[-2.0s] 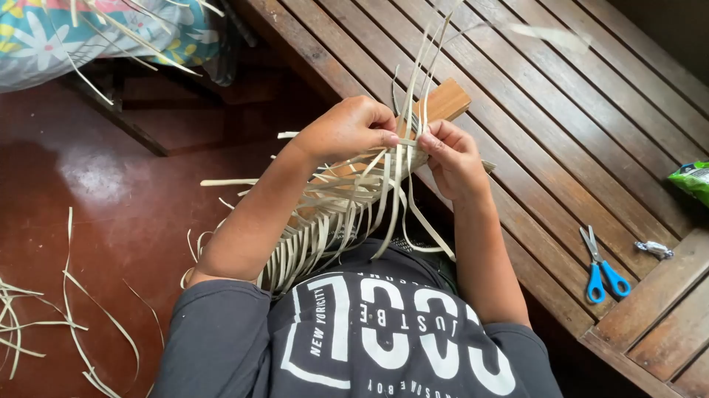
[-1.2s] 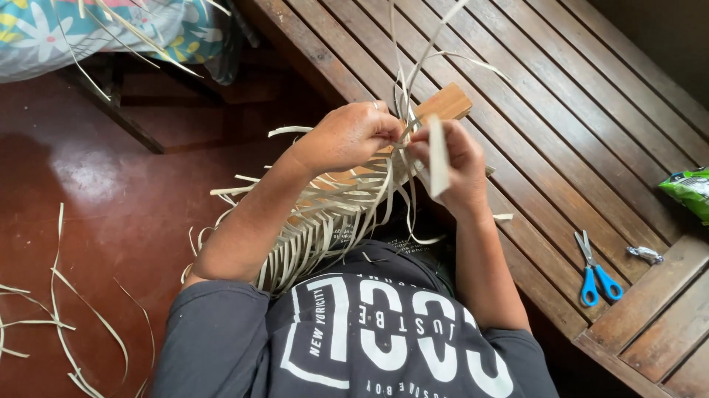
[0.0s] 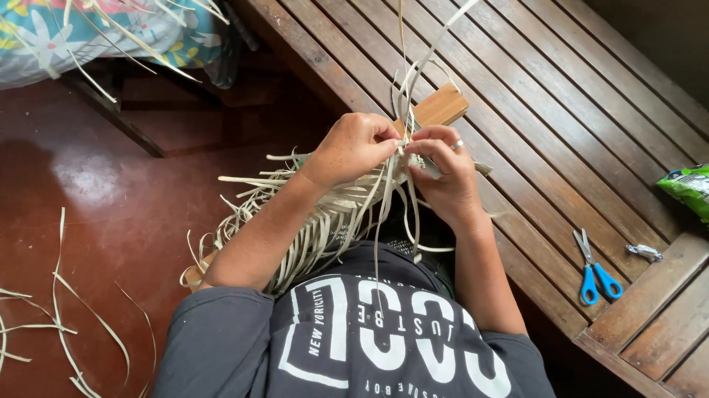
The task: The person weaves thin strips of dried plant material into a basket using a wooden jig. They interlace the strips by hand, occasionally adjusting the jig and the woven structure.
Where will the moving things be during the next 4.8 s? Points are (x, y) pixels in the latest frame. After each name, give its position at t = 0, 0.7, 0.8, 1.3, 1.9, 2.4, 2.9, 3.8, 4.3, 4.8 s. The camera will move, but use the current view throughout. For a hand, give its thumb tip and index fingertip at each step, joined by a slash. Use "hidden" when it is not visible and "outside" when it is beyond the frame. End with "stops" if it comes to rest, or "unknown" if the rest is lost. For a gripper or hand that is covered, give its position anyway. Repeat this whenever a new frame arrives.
woven dried plant strip basket piece: (338, 208) (336, 215) (337, 214) (340, 211) (342, 215) (346, 212) (345, 202) (349, 193) (348, 210) (349, 201)
left hand: (398, 148)/(398, 151) (405, 150)/(407, 144) (403, 147)/(405, 143) (407, 143)/(395, 146) (414, 145)/(405, 145) (415, 142)/(422, 141) (413, 141)/(409, 141) (412, 138)/(399, 140) (426, 157)/(412, 105) (430, 132)/(420, 127)
right hand: (401, 163)/(407, 148) (404, 154)/(423, 146) (402, 165)/(413, 159) (410, 156)/(411, 151) (421, 145)/(417, 145) (420, 136)/(424, 135) (423, 154)/(435, 149) (385, 233)/(385, 210) (406, 150)/(409, 146) (400, 146)/(402, 145)

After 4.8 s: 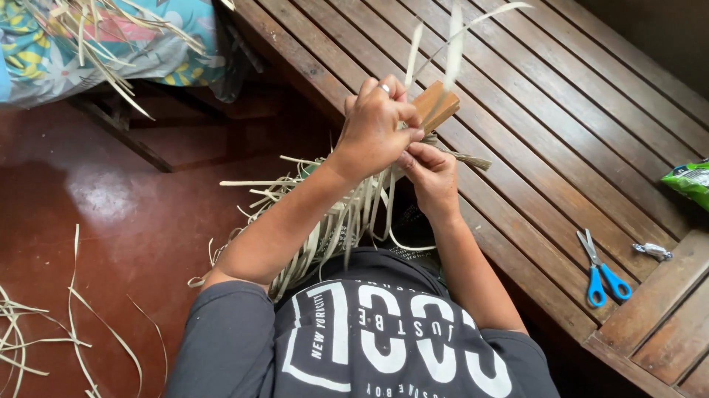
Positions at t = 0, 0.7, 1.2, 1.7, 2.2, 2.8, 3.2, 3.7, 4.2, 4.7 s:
left hand: (423, 137)/(412, 133) (402, 143)/(391, 130) (409, 133)/(400, 127) (426, 126)/(414, 139) (404, 150)/(393, 160) (342, 100)/(340, 110) (408, 144)/(398, 147) (410, 148)/(398, 154) (407, 142)/(395, 149) (410, 154)/(400, 158)
right hand: (395, 152)/(397, 151) (392, 150)/(402, 142) (401, 150)/(411, 141) (423, 147)/(426, 153) (419, 148)/(417, 155) (418, 144)/(416, 148) (414, 149)/(416, 143) (415, 150)/(416, 154) (415, 146)/(414, 145) (419, 141)/(423, 140)

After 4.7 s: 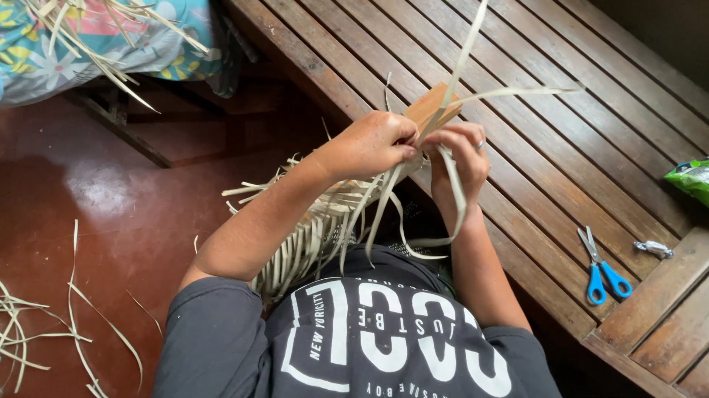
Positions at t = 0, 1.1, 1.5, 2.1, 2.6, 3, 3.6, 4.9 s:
woven dried plant strip basket piece: (341, 206) (333, 203) (333, 208) (331, 217) (330, 220) (332, 219) (333, 219) (339, 210)
left hand: (412, 152)/(402, 156) (397, 145)/(392, 154) (393, 151)/(388, 152) (395, 157)/(388, 161) (397, 160)/(395, 163) (401, 160)/(400, 162) (400, 154)/(390, 156) (407, 151)/(398, 155)
right hand: (421, 139)/(426, 138) (419, 137)/(420, 139) (414, 150)/(426, 151) (391, 166)/(395, 160) (408, 148)/(411, 143) (403, 162)/(416, 157) (404, 161)/(404, 163) (413, 182)/(413, 180)

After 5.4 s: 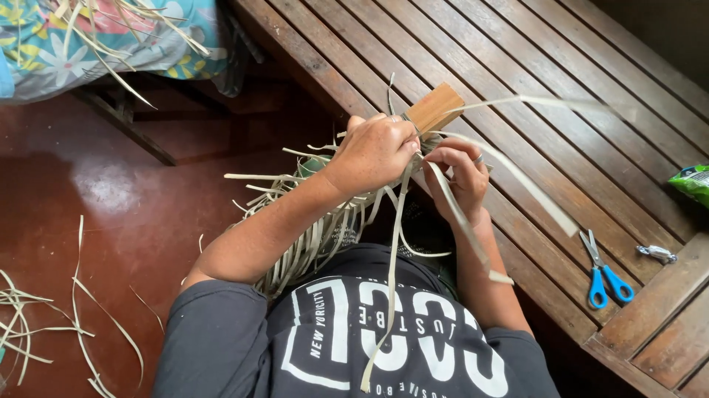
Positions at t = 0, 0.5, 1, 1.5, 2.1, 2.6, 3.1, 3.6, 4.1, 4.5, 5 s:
woven dried plant strip basket piece: (341, 212) (342, 209) (345, 195) (346, 195) (346, 197) (346, 195) (342, 197) stops
left hand: (416, 146)/(404, 153) (422, 154)/(411, 155) (432, 104)/(396, 66) (425, 129)/(424, 131) (432, 136)/(422, 118) (406, 118)/(406, 125) (414, 124)/(405, 121) (426, 121)/(413, 112) (419, 138)/(416, 141) (419, 144)/(412, 151) (410, 138)/(395, 140)
right hand: (422, 157)/(427, 155) (427, 120)/(426, 125) (407, 156)/(410, 158) (410, 148)/(407, 151) (410, 143)/(412, 142) (418, 142)/(415, 149) (425, 137)/(423, 146) (429, 132)/(425, 137) (419, 153)/(438, 144) (434, 130)/(439, 130) (425, 135)/(432, 122)

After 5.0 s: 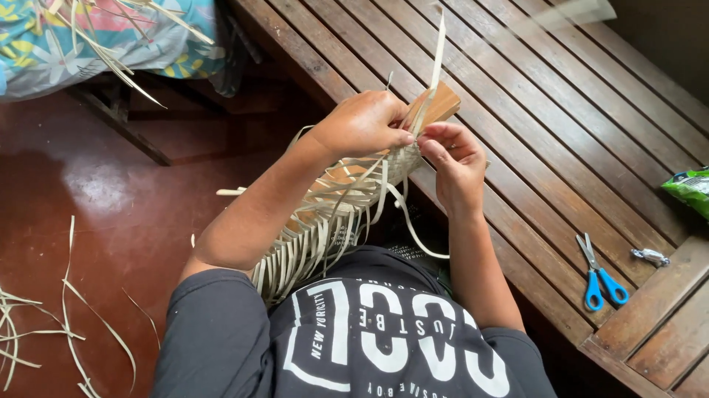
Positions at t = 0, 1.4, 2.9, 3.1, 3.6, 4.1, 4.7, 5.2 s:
woven dried plant strip basket piece: (341, 201) (341, 203) (357, 186) (359, 187) (356, 186) (355, 184) (346, 194) (346, 195)
wooden plank jig: (435, 105) (435, 105) (441, 95) (443, 93) (442, 91) (441, 93) hidden hidden
left hand: (410, 142)/(396, 144) (390, 125)/(399, 138) (372, 185)/(357, 187) (370, 176)/(364, 177) (367, 172)/(367, 165) (371, 176)/(363, 181) (395, 119)/(389, 104) (386, 119)/(385, 121)
right hand: (425, 139)/(432, 126) (416, 136)/(423, 134) (393, 111)/(396, 114) (389, 104)/(391, 107) (383, 91)/(385, 99) (383, 90)/(386, 96) (396, 87)/(400, 95) (392, 96)/(393, 97)

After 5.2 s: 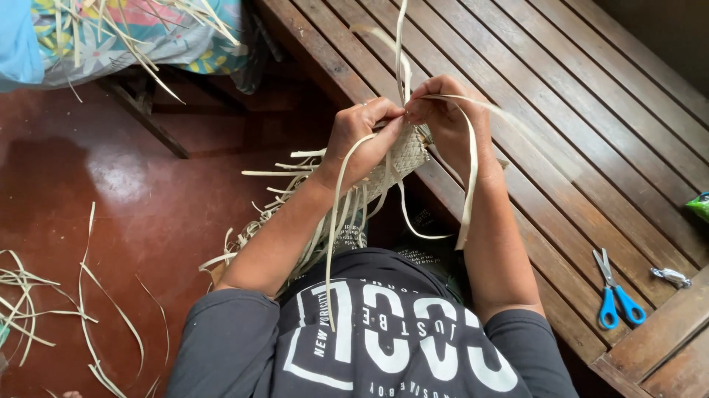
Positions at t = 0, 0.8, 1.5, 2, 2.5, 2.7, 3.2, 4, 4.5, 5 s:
woven dried plant strip basket piece: (360, 193) (349, 211) (359, 195) (359, 191) (363, 193) (360, 194) (354, 221) (328, 233) (353, 201) (352, 197)
left hand: (405, 120)/(405, 121) (412, 137)/(414, 129) (415, 127)/(419, 123) (418, 129)/(425, 128) (417, 134)/(422, 133) (417, 136)/(420, 136) (426, 157)/(433, 111) (431, 194)/(431, 206) (441, 125)/(433, 122) (453, 127)/(431, 104)
right hand: (412, 97)/(413, 98) (420, 111)/(419, 112) (412, 112)/(420, 104) (434, 109)/(444, 108) (435, 137)/(448, 127) (421, 148)/(431, 141) (448, 90)/(452, 88) (409, 136)/(415, 134) (412, 134)/(412, 137) (415, 135)/(416, 142)

